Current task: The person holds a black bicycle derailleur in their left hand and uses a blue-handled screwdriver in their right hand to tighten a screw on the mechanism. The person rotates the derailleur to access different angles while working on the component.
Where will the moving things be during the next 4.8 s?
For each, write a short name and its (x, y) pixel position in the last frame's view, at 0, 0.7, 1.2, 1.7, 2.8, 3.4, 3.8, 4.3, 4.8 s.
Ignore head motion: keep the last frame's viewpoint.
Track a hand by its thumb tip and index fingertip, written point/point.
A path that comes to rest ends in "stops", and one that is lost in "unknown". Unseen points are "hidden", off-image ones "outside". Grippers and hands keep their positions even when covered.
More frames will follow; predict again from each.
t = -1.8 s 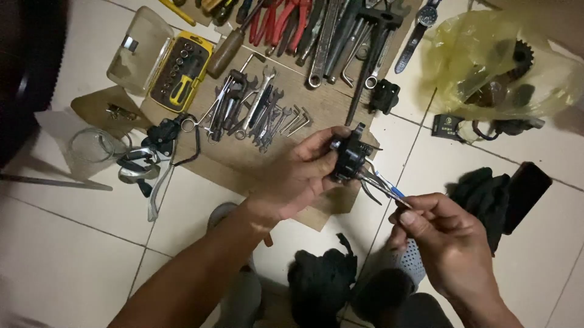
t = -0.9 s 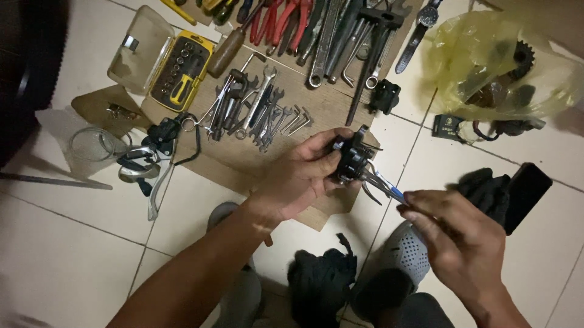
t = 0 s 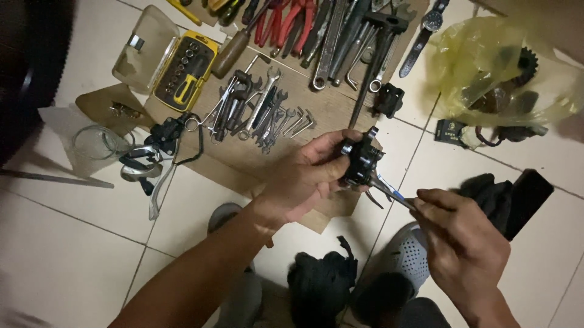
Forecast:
black bicycle derailleur mechanism: (361, 159) (360, 156) (364, 162) (363, 162) (362, 158) (357, 155) (353, 154) (338, 135) (331, 133)
left hand: (349, 163)/(362, 140) (353, 169)/(364, 137) (356, 174)/(368, 144) (355, 172)/(366, 144) (353, 169)/(364, 140) (341, 158)/(355, 133) (335, 154)/(350, 130) (323, 144)/(347, 124) (311, 135)/(334, 128)
right hand: (414, 214)/(418, 205) (424, 218)/(413, 203) (411, 227)/(417, 218) (407, 228)/(408, 212) (412, 221)/(411, 206) (418, 227)/(412, 205) (414, 229)/(409, 205) (422, 221)/(419, 206) (418, 215)/(414, 200)

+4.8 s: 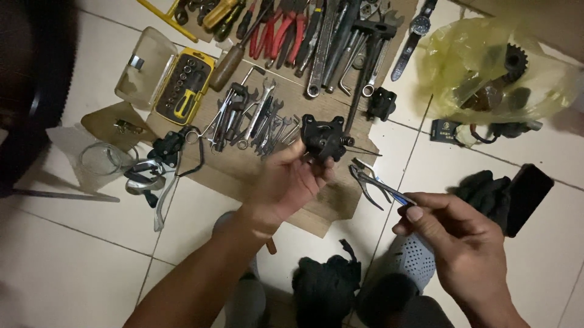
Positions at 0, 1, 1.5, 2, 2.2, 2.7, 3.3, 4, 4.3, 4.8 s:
black bicycle derailleur mechanism: (323, 138) (326, 143) (334, 149) (343, 160) (343, 161) (345, 163) (345, 162) (346, 161) (355, 166) (352, 160)
thin metal screwdriver / hex key: (391, 190) (391, 189) (391, 188) (391, 192) (391, 192) (391, 196) (390, 196) (388, 192) (397, 204) (394, 195)
left hand: (303, 142)/(326, 133) (302, 143)/(324, 138) (314, 145)/(333, 143) (327, 155)/(345, 143) (326, 155)/(339, 140) (328, 158)/(339, 141) (329, 159)/(340, 143) (330, 157)/(341, 141) (342, 170)/(350, 148) (336, 160)/(345, 141)
right hand: (410, 214)/(406, 200) (413, 213)/(408, 199) (414, 216)/(411, 198) (411, 218)/(408, 200) (408, 218)/(406, 201) (407, 222)/(401, 207) (408, 218)/(404, 204) (412, 227)/(410, 200) (426, 200)/(417, 183) (422, 214)/(422, 193)

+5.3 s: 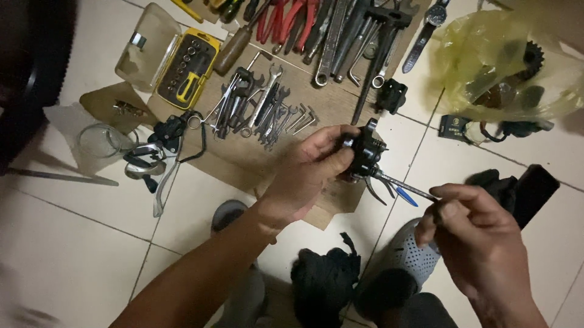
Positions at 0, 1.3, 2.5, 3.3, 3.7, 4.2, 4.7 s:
black bicycle derailleur mechanism: (364, 152) (369, 155) (373, 162) (372, 160) (368, 155) (370, 161) (371, 161)
thin metal screwdriver / hex key: (411, 189) (414, 191) (419, 203) (419, 194) (416, 186) (416, 197) (418, 198)
left hand: (349, 154)/(357, 132) (353, 154)/(363, 135) (358, 163)/(369, 142) (356, 160)/(366, 140) (355, 155)/(365, 135) (358, 161)/(367, 143) (356, 159)/(367, 143)
right hand: (441, 206)/(435, 195) (441, 212)/(440, 200) (453, 200)/(448, 194) (442, 209)/(428, 238) (432, 224)/(442, 195) (461, 212)/(448, 203) (437, 220)/(458, 188)

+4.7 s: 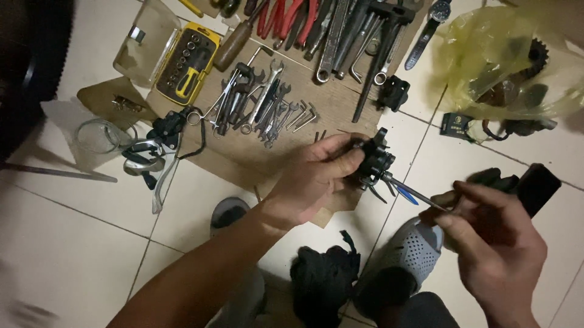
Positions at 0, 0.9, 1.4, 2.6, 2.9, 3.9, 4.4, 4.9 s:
thin metal screwdriver / hex key: (421, 197) (420, 193) (417, 186) (415, 185) (412, 189) (408, 199) (411, 201) (401, 201)
left hand: (358, 157)/(369, 140) (360, 162)/(367, 138) (358, 154)/(370, 139) (361, 170)/(364, 133) (360, 170)/(363, 135) (369, 171)/(371, 141) (361, 166)/(367, 141) (358, 172)/(361, 143)
right hand: (440, 220)/(461, 187) (446, 193)/(424, 226) (436, 230)/(440, 195) (445, 209)/(430, 188) (442, 214)/(428, 192) (410, 228)/(415, 214) (413, 222)/(416, 207) (426, 213)/(413, 221)

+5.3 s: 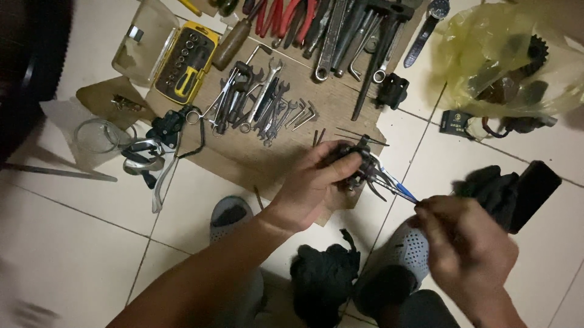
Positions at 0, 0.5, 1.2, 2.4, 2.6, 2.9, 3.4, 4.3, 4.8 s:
thin metal screwdriver / hex key: (401, 195) (404, 196) (404, 193) (402, 204) (403, 207) (401, 200) (402, 203) (402, 200) (403, 197)
left hand: (354, 159)/(359, 149) (345, 156)/(357, 141) (346, 160)/(354, 138) (347, 164)/(353, 141) (355, 169)/(362, 144) (351, 164)/(358, 141) (354, 168)/(360, 143) (349, 163)/(355, 140) (352, 161)/(357, 137)
right hand: (423, 209)/(424, 210) (439, 215)/(411, 194) (433, 208)/(413, 232) (438, 233)/(418, 210) (402, 228)/(411, 222) (434, 213)/(419, 211) (429, 216)/(415, 196) (425, 227)/(420, 222) (436, 211)/(423, 236)

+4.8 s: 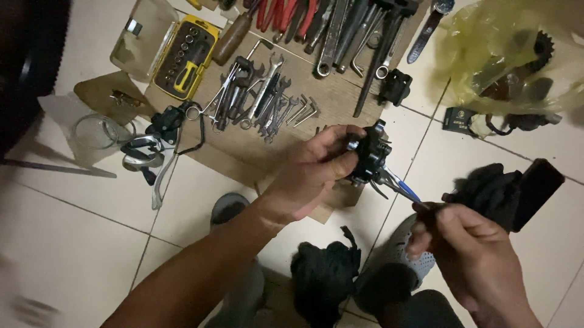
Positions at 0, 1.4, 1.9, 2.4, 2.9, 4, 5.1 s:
thin metal screwdriver / hex key: (407, 196) (409, 201) (408, 202) (411, 200) (405, 202) (410, 207) (423, 206)
left hand: (355, 158)/(361, 134) (354, 159)/(362, 138) (357, 169)/(364, 144) (354, 164)/(369, 138) (351, 159)/(364, 136) (358, 165)/(369, 140) (353, 171)/(365, 145)
right hand: (441, 210)/(427, 235) (422, 218)/(426, 212) (431, 217)/(442, 189) (451, 220)/(453, 208) (425, 234)/(430, 226) (438, 231)/(431, 215) (443, 223)/(458, 226)

